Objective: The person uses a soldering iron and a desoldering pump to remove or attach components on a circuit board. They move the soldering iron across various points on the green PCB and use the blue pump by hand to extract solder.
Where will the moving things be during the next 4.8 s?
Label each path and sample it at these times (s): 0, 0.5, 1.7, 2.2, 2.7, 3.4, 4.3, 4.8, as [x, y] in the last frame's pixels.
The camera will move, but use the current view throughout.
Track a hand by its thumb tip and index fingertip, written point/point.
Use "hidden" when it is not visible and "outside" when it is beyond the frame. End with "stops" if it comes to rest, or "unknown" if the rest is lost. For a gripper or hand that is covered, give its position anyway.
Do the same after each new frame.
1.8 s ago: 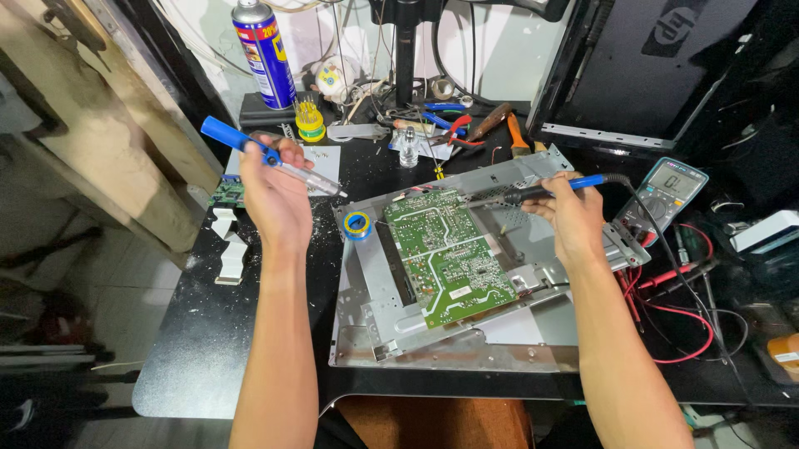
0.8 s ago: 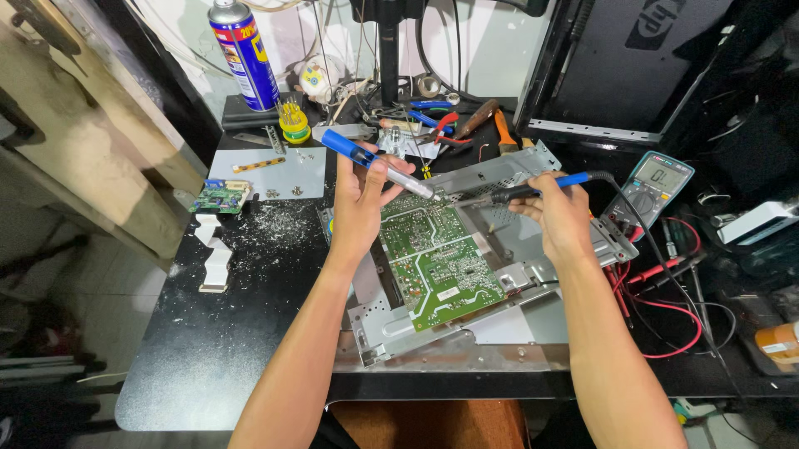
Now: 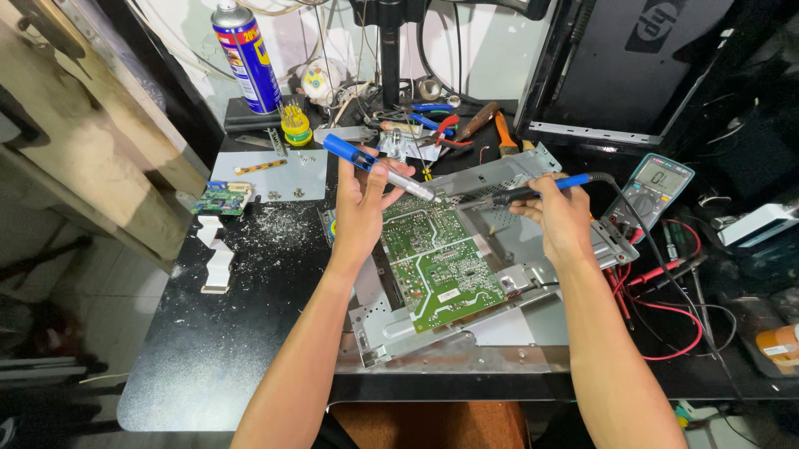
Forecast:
blue and silver desoldering pump: [380, 168] [383, 170] [414, 172] [334, 154] [231, 177] [269, 159] [366, 162] [291, 190]
blue-handled soldering iron: [531, 191] [530, 191] [536, 188] [553, 182] [549, 181] [535, 189] [535, 187] [549, 181]
left hand: [378, 163]/[377, 155] [382, 165]/[379, 157] [422, 173]/[419, 163] [334, 145]/[337, 122] [209, 159]/[232, 170] [258, 149]/[263, 135] [361, 160]/[357, 144] [297, 161]/[304, 165]
right hand: [538, 179]/[534, 183] [539, 177]/[534, 181] [545, 176]/[544, 177] [559, 171]/[558, 175] [555, 173]/[557, 175] [541, 177]/[538, 180] [543, 176]/[542, 179] [560, 166]/[556, 168]

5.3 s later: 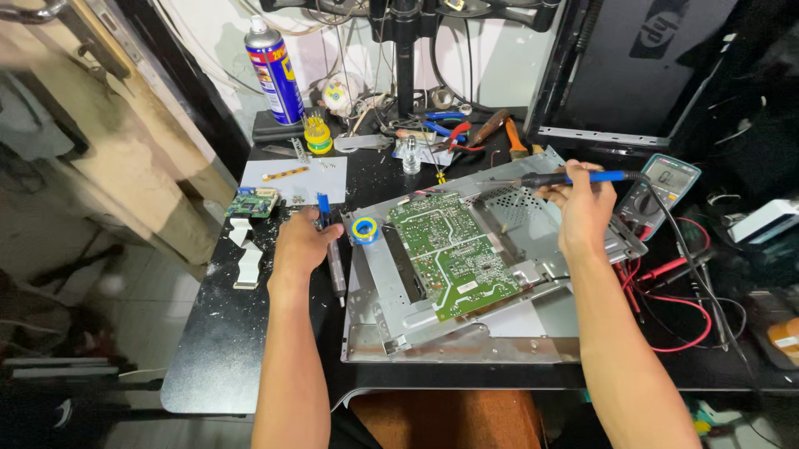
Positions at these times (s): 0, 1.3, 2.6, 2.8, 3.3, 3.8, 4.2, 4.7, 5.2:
blue-handled soldering iron: [563, 178] [481, 158] [677, 142] hidden hidden hidden hidden hidden hidden
large green circuit board: [453, 253] [453, 253] [453, 253] [453, 253] [436, 258] [432, 223] [424, 212] [423, 215] [423, 220]
left hand: [339, 228]/[319, 220] [379, 277]/[362, 271] [331, 211]/[327, 206] [343, 206]/[330, 208] [395, 224]/[381, 206] [384, 195]/[373, 167] [344, 183]/[359, 182] [376, 243]/[386, 196] [375, 228]/[372, 204]
right hand: [574, 162]/[571, 167] [484, 144]/[487, 145] [447, 178]/[447, 181] [429, 201]/[430, 198] [459, 225]/[460, 227] [478, 198]/[475, 190] [478, 192]/[476, 183] [474, 195]/[474, 187] [469, 198]/[472, 188]

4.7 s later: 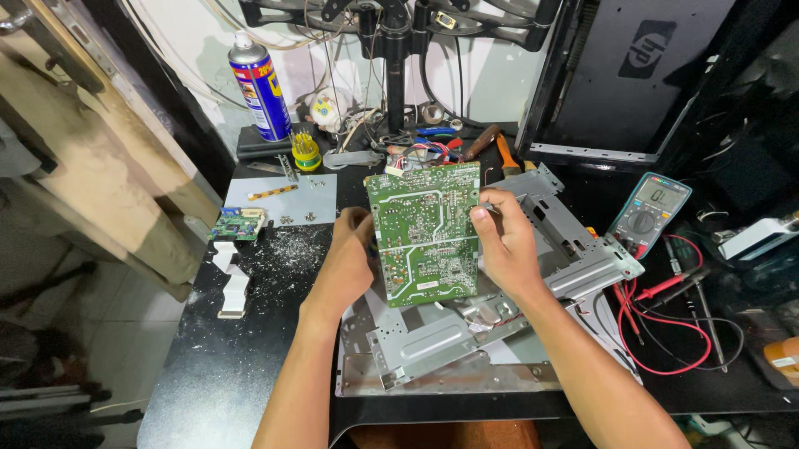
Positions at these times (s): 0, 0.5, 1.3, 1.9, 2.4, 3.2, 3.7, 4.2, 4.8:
large green circuit board: [426, 234] [426, 241] [422, 241] [420, 241] [421, 244] [421, 243] [423, 243] [426, 246] [428, 251]
left hand: [375, 261]/[385, 212] [373, 245]/[370, 220] [351, 205]/[355, 207] [365, 215]/[367, 211] [366, 217]/[370, 215] [366, 214]/[370, 216] [370, 212]/[378, 218] [365, 210]/[386, 215] [364, 209]/[378, 222]

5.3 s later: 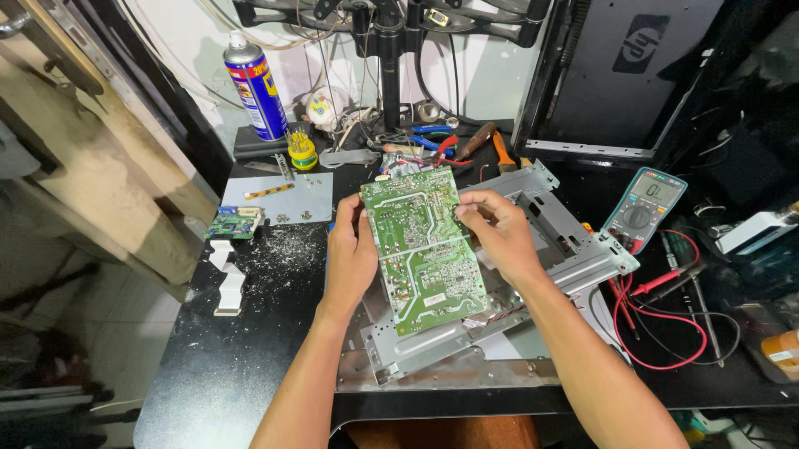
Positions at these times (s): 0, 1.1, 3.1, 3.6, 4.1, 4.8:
blue-handled soldering iron: hidden hidden [436, 191] [495, 191] [489, 156] [535, 183]
large green circuit board: [423, 249] [445, 265] hidden [446, 266] stops
blue and yellow solder wire spool: hidden hidden hidden [96, 363] [96, 363] [360, 221]
left hand: [366, 211]/[370, 198] [385, 234]/[381, 230] unknown
right hand: [462, 211]/[458, 203] [468, 231]/[467, 228] [426, 184]/[429, 175] [494, 199]/[498, 177] [491, 159]/[493, 146] [542, 176]/[548, 175]

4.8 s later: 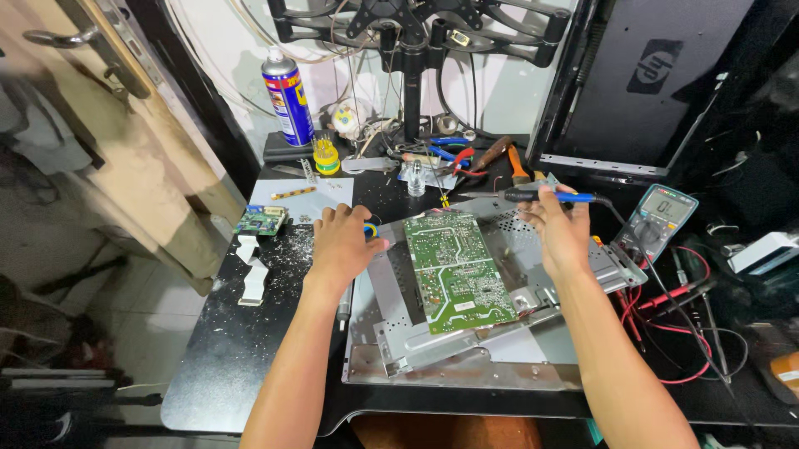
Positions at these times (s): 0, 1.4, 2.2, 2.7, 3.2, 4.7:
blue-handled soldering iron: [539, 196] [501, 211] [542, 189] [559, 197] [539, 213] [534, 217]
blue and yellow solder wire spool: [367, 231] hidden [361, 228] [376, 238] [383, 241] [382, 244]
left hand: [386, 248]/[367, 219] [432, 240]/[435, 231] [380, 220]/[379, 209] [394, 226]/[397, 218] [398, 232]/[404, 222] [399, 233]/[404, 223]
right hand: [546, 189]/[552, 187] [470, 228]/[489, 219] [534, 191]/[534, 174] [579, 184]/[552, 189] [550, 201]/[546, 213] [543, 205]/[537, 211]

